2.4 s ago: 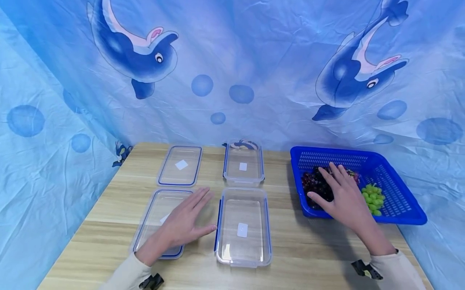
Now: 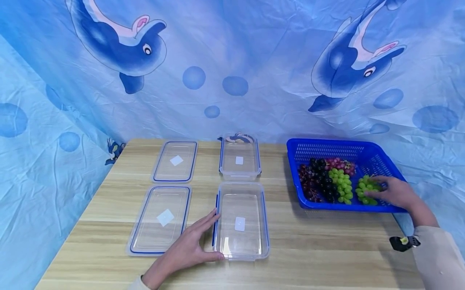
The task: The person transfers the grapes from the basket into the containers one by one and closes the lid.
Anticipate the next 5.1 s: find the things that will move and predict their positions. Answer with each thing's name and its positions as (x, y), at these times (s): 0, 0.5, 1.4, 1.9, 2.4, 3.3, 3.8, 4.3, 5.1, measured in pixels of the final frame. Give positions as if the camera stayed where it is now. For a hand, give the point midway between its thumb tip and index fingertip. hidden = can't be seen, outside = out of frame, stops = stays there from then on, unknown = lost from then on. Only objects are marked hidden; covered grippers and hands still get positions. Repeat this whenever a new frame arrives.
green grape bunch: (368, 190) (367, 190) (367, 191) (366, 191) (370, 183) (349, 158) (315, 160) (277, 181) (242, 216)
right hand: (366, 188) (367, 189) (373, 192) (374, 191) (378, 182) (359, 159) (323, 161) (282, 181) (243, 215)

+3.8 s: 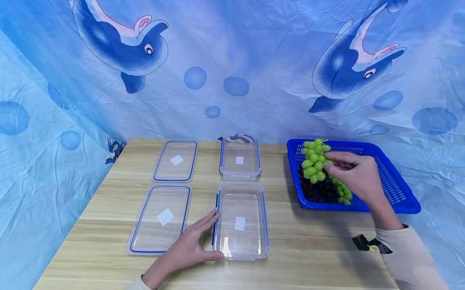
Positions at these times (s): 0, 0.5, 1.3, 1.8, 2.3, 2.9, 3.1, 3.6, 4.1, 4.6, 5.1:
green grape bunch: (315, 160) (277, 181) (242, 215) (232, 228) stops
right hand: (323, 162) (282, 181) (244, 215) (232, 226) (229, 232) (232, 231) (242, 221) (289, 189) (332, 174) (345, 173) (346, 178)

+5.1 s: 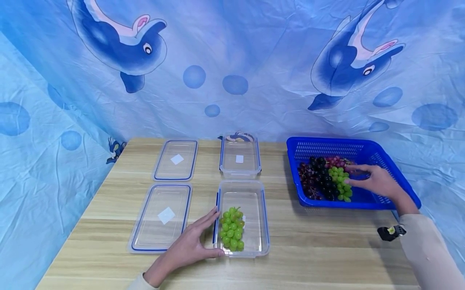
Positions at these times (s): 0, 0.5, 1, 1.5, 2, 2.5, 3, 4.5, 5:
green grape bunch: (341, 184) (341, 184) (341, 184) (341, 184) (341, 184) (342, 184) (346, 178) (306, 174) (278, 192)
right hand: (346, 175) (342, 179) (340, 180) (342, 181) (342, 180) (343, 180) (350, 174) (309, 170) (281, 188)

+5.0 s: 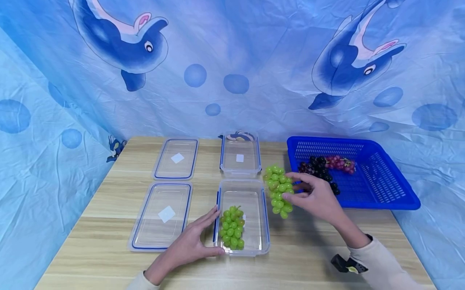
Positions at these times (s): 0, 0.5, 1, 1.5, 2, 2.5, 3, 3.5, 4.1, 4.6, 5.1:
green grape bunch: (279, 191) (260, 205) (254, 216) (251, 222) stops
right hand: (281, 187) (261, 201) (252, 212) (247, 221) (249, 224) (250, 225) (255, 219) (286, 193) (325, 162) (343, 151) (340, 151)

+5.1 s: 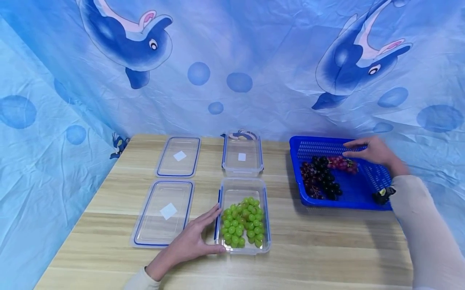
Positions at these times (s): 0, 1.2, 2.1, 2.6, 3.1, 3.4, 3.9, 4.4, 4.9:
red grape bunch: (342, 164) (339, 162) (338, 163) (344, 158) (349, 151) (345, 146) (323, 143) (285, 157) (254, 174)
right hand: (343, 151) (335, 164) (336, 164) (344, 159) (350, 151) (347, 146) (326, 143) (288, 159) (256, 175)

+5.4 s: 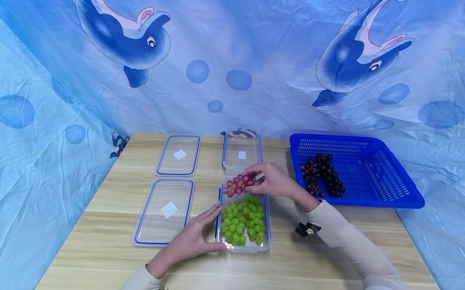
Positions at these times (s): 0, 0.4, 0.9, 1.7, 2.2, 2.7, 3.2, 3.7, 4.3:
red grape bunch: (241, 184) (242, 187) (241, 191) stops
right hand: (241, 185) (239, 188) (235, 191) (246, 179) (244, 183) (220, 192) (190, 208) (182, 211) (184, 208)

